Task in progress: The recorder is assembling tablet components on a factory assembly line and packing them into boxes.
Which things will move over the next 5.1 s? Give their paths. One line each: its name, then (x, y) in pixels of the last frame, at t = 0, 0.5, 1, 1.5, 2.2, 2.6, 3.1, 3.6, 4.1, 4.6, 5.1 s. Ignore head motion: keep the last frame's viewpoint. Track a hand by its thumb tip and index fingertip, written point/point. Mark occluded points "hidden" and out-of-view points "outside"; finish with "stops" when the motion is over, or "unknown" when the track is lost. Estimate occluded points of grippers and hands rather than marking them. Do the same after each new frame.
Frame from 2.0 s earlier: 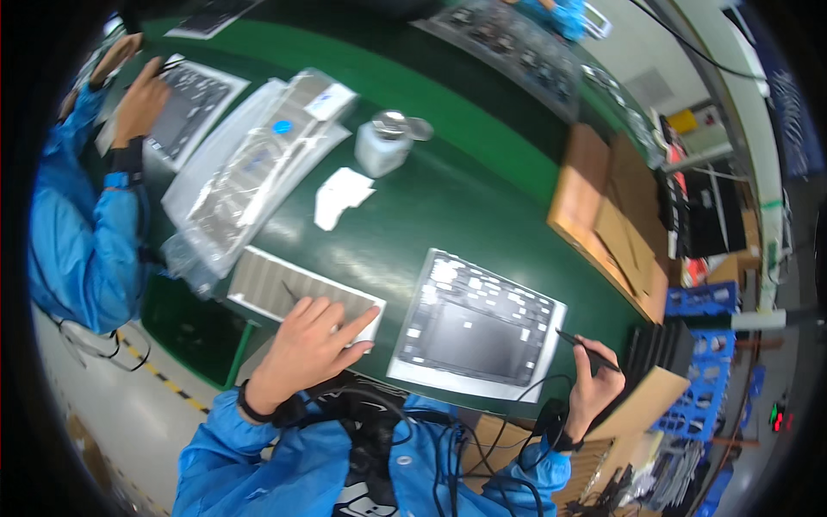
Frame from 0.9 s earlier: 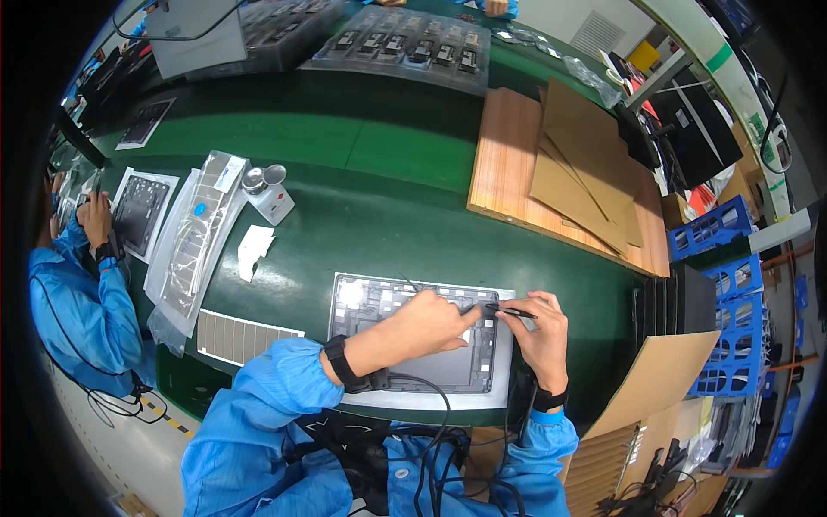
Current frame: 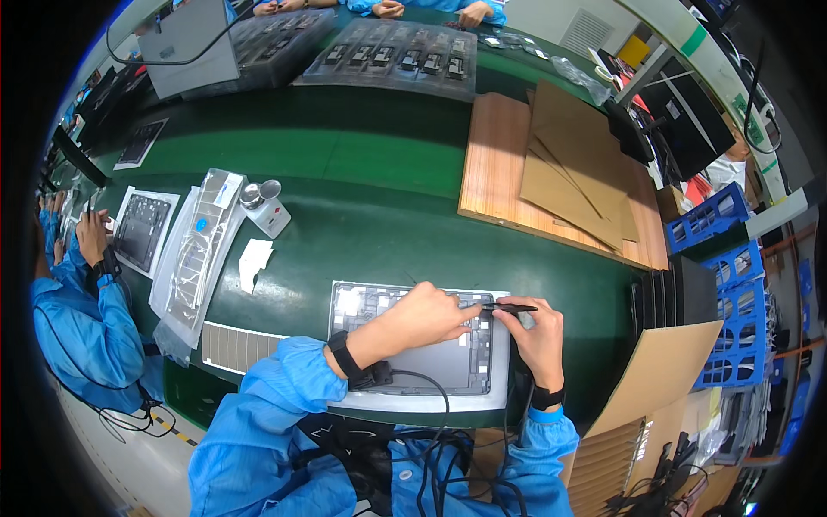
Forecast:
dark gray tablet housing: (411, 340) (411, 340) (411, 340) (423, 326) (374, 140) (381, 160) stops
white protective sleeve: (417, 403) (417, 403) (417, 403) (430, 391) (374, 179) (373, 187) stops
black tweezers: (512, 308) (562, 337) (531, 355) (531, 328) hidden hidden (586, 491) (635, 421) (634, 425) (633, 429) (631, 432)
thin dark pointed tool: (416, 284) hidden hidden hidden hidden hidden hidden hidden hidden hidden (663, 357)
left hand: (462, 332)/(475, 306) (461, 332)/(481, 302) (336, 351)/(316, 319) (353, 368)/(334, 335) (333, 378)/(327, 344) (331, 356)/(332, 329) (407, 392)/(418, 367) (567, 441)/(574, 430) (624, 431)/(627, 417) (603, 444)/(608, 430) (643, 435)/(646, 420)
right hand: (499, 314)/(504, 301) (548, 338)/(556, 330) (525, 354)/(532, 348) (509, 331)/(513, 323) (437, 145)/(440, 151) (373, 291)/(372, 284) (585, 486)/(588, 483) (626, 422)/(641, 427) (622, 425)/(635, 427) (619, 437)/(634, 438) (629, 435)/(631, 439)

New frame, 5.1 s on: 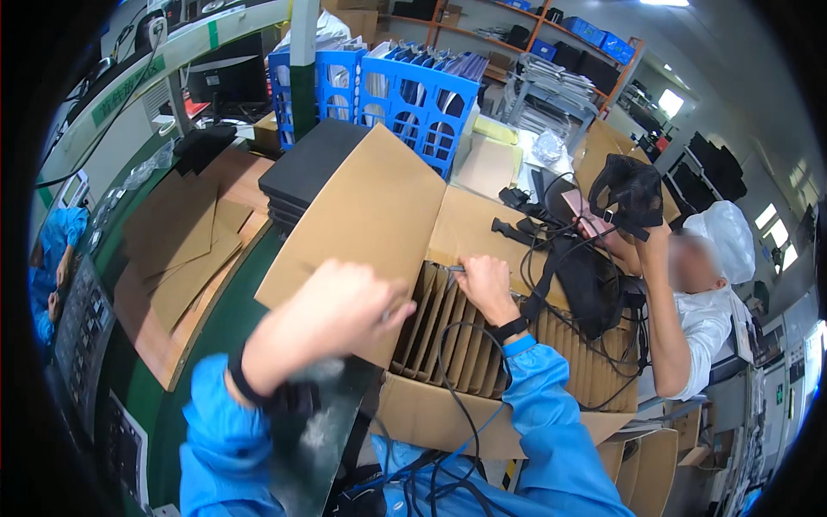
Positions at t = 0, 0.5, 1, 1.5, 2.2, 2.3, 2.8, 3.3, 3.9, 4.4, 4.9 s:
black tweezers: (456, 269) (462, 268) (469, 268) hidden hidden hidden hidden hidden hidden hidden (476, 237)
thin dark pointed tool: (309, 268) (388, 203) (426, 196) (424, 211) (433, 222) (439, 223) (442, 208) (454, 195) hidden hidden hidden
cardboard box flap: (507, 240) (525, 250) (495, 236) (505, 251) (524, 254) (523, 254) (525, 253) (535, 249) (541, 236) stops
stack of white-sleeved tablet housings: hidden hidden hidden hidden hidden hidden hidden hidden (444, 252) (444, 252) (464, 257)
left hand: (401, 311)/(390, 297) (431, 263)/(427, 241) (439, 247)/(432, 243) (441, 257)/(435, 255) (449, 262)/(453, 254) (450, 268)/(458, 257) (470, 263)/(485, 242) (478, 249)/(473, 237) (496, 230)/(485, 217) (495, 232)/(489, 218) (499, 230)/(494, 216)
right hand: (458, 272)/(465, 270) (457, 271)/(457, 276) (473, 264)/(473, 263) (451, 307)/(469, 281) (443, 308)/(468, 278) (441, 308)/(464, 281) (449, 293)/(469, 279) (451, 253)/(462, 259) (428, 248)/(468, 246) (456, 236)/(461, 230) (467, 240)/(467, 239)

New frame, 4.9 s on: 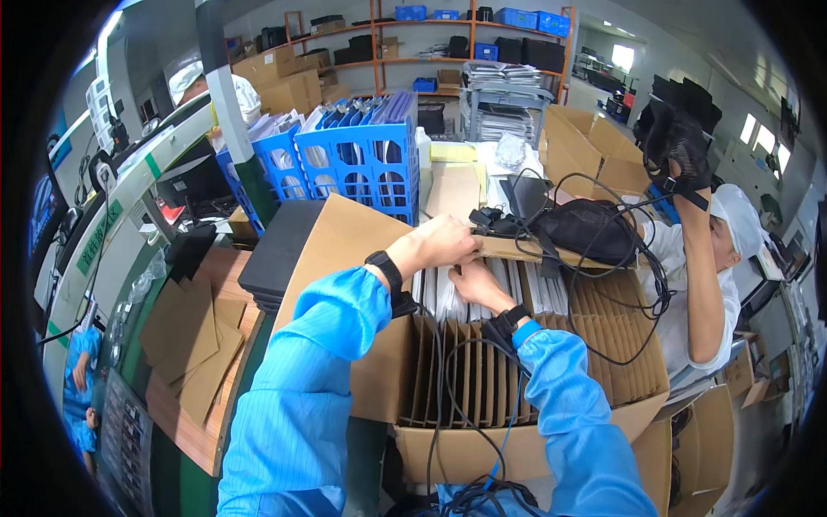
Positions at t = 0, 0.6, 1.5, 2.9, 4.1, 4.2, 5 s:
black tweezers: (457, 269) (464, 253) hidden (278, 364) (304, 383) (292, 381) hidden
cardboard box flap: (517, 247) (519, 230) (480, 214) (430, 297) hidden hidden hidden
stack of white-sleeved tablet housings: (451, 292) (454, 280) (527, 272) (272, 447) (272, 445) (275, 468) (275, 442)
left hand: (473, 257)/(465, 245) (478, 229)/(468, 218) (473, 231)/(466, 224) (247, 504)/(258, 505) (240, 511)/(245, 507) outside outside
right hand: (449, 274)/(450, 272) (452, 257)/(462, 270) (593, 184)/(575, 212) (265, 383)/(270, 390) (282, 390)/(288, 397) (282, 395)/(290, 403) outside/(297, 492)

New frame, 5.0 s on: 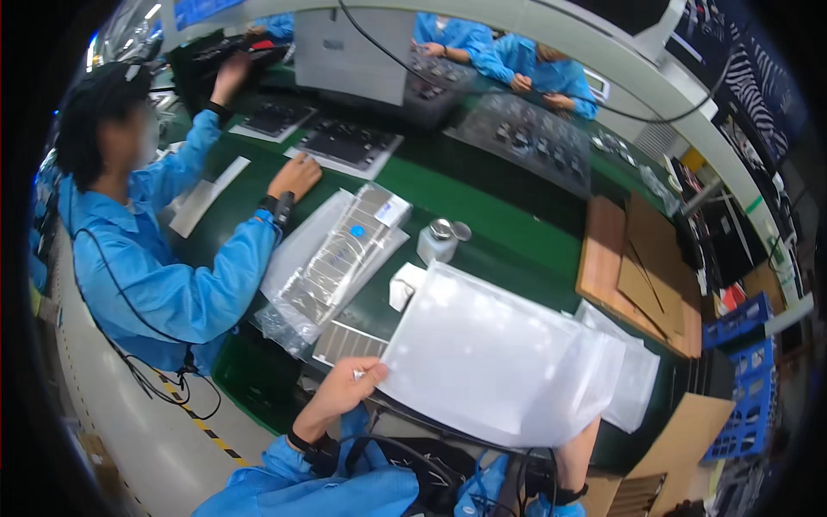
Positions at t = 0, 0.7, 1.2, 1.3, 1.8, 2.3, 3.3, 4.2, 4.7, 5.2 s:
black tweezers: hidden hidden (553, 400) (565, 407) (534, 383) (502, 358) (533, 393) hidden hidden hidden
dark gray tablet housing: (501, 359) (571, 365) (482, 366) (470, 374) stops
white protective sleeve: (498, 355) (464, 352) (479, 363) (472, 370) stops
small crumpled white wipe: (358, 374) (369, 378) (365, 379) (362, 378) (459, 404) (493, 350) (516, 382) hidden hidden hidden
left hand: (384, 366)/(392, 378) (390, 369)/(390, 371) (388, 367)/(382, 356) (384, 365)/(374, 337) (413, 366)/(461, 362) (453, 416)/(463, 386) (428, 425)/(442, 402) (295, 439)/(292, 444) (302, 436)/(298, 440) (307, 456)/(302, 460)
right hand: (563, 405)/(580, 390) (637, 416)/(638, 404) (543, 400)/(546, 391) (564, 402)/(570, 386) (449, 407)/(461, 392) (510, 363)/(507, 339) (520, 388)/(522, 371) outside outside outside

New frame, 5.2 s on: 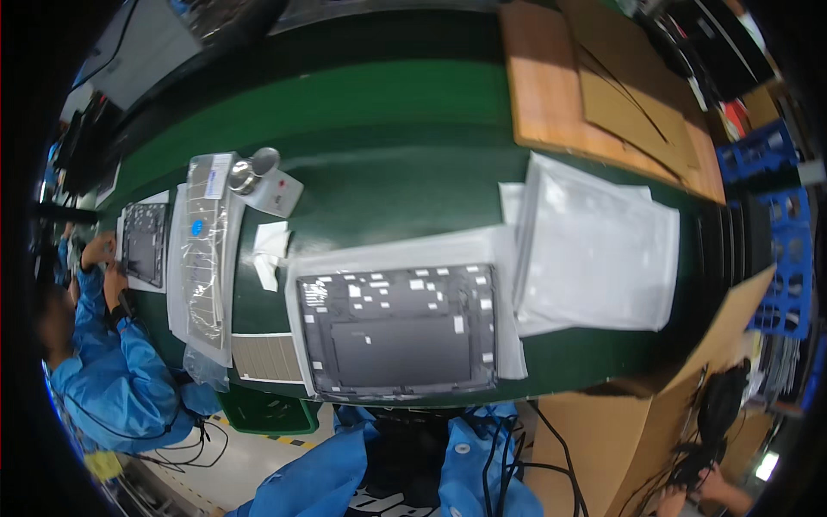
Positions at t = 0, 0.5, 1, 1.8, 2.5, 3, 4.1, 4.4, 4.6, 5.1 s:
black tweezers: hidden hidden hidden (403, 278) (403, 266) (342, 446) (339, 379) (337, 374) (365, 376) (342, 367)
small crumpled white wipe: hidden hidden hidden (383, 277) (386, 272) (297, 417) hidden hidden hidden hidden
left hand: (334, 426)/(334, 431) (350, 442)/(349, 446) (329, 437)/(329, 434) (377, 347)/(374, 310) (377, 347)/(369, 307) (270, 403)/(309, 379) (314, 372)/(288, 330) (310, 367)/(289, 323) (307, 366)/(289, 323) (330, 373)/(307, 333)
right hand: (674, 478)/(679, 476) (648, 473)/(658, 466) (575, 445)/(580, 437) (393, 286)/(397, 274) (395, 274)/(400, 264) (320, 433)/(296, 411) (330, 383)/(312, 369) (355, 387)/(329, 380) (366, 381)/(344, 371) (359, 388)/(330, 376)

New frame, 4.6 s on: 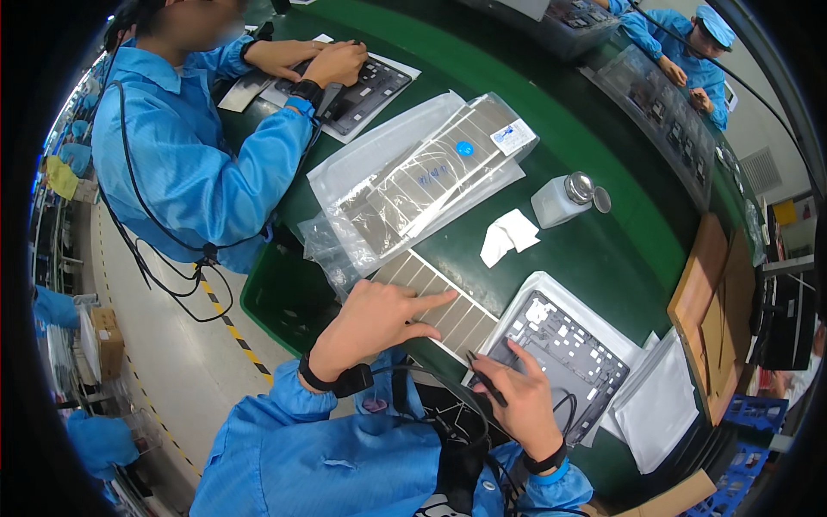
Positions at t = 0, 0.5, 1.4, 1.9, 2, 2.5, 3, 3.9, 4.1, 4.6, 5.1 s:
black tweezers: (488, 383) (482, 365) (545, 379) (514, 345) (515, 343) (515, 341) (526, 330) (636, 396) stops
thin dark pointed tool: hidden hidden hidden (375, 317) (376, 317) (376, 317) (375, 315) (553, 328) (542, 329) stops
sheet of gray adhesive strips: (432, 304) (426, 304) (425, 295) (420, 297) (419, 297) (419, 297) (419, 297) (443, 270) stops
left hand: (435, 338)/(454, 293) (446, 358)/(470, 316) (449, 323)/(444, 270) (472, 344)/(492, 304) (472, 345)/(490, 306) (475, 348)/(493, 307) (472, 346)/(487, 307) (578, 399)/(615, 372) (562, 403)/(608, 372) stops
right hand: (478, 386)/(478, 368) (475, 388)/(470, 365) (518, 377)/(533, 362) (501, 347)/(509, 330) (501, 345)/(508, 330) (500, 344)/(505, 328) (512, 331)/(513, 319) (628, 395)/(633, 386) (627, 393)/(634, 383) stops

